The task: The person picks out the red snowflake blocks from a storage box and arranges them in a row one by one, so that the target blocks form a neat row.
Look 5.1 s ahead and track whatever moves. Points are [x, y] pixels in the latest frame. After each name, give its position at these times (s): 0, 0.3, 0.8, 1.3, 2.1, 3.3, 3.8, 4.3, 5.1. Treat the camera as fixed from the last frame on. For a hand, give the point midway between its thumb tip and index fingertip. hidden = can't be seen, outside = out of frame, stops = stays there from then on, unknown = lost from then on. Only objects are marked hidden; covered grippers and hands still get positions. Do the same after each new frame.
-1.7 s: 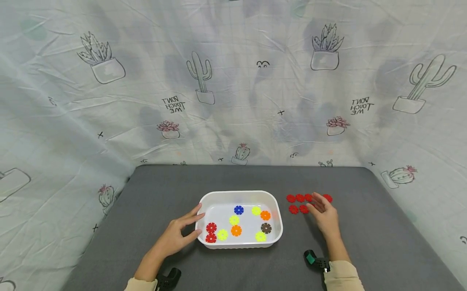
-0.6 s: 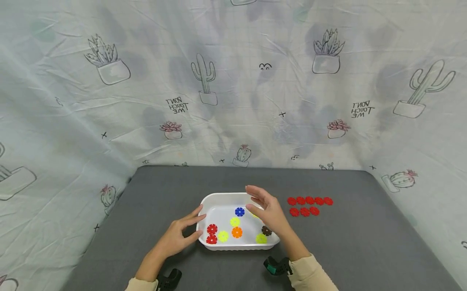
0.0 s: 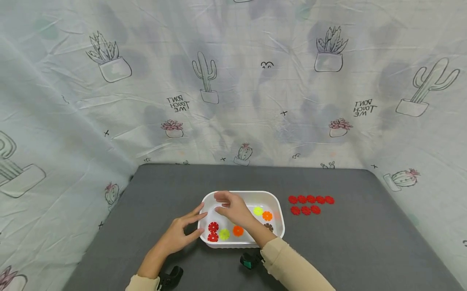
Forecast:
red snowflake block: [214, 227] [214, 227] [214, 227] [213, 227] [213, 224] [225, 213] [269, 198] [307, 199] [326, 206]
right hand: [211, 204] [209, 216] [209, 225] [209, 227] [208, 229] [222, 214] [266, 199] [306, 200] [326, 206]

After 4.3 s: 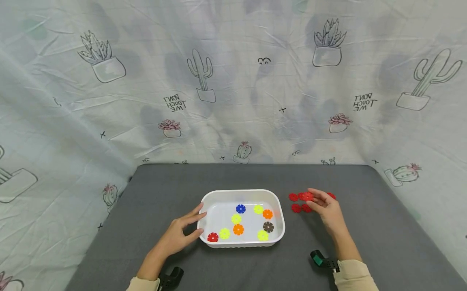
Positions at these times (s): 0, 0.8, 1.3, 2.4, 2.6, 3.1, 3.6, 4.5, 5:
red snowflake block: [307, 196] [327, 203] [327, 204] hidden hidden [325, 207] stops
right hand: [306, 197] [327, 202] [327, 204] [314, 194] [300, 192] [251, 199] [213, 213] [206, 238] [205, 239]

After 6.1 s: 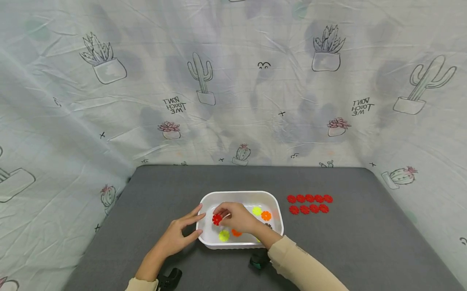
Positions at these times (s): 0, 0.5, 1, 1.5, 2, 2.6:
red snowflake block: [217, 219] [238, 211] [276, 199] [308, 196] [333, 200] [334, 207]
right hand: [213, 222] [235, 213] [276, 200] [309, 197] [333, 201] [335, 207]

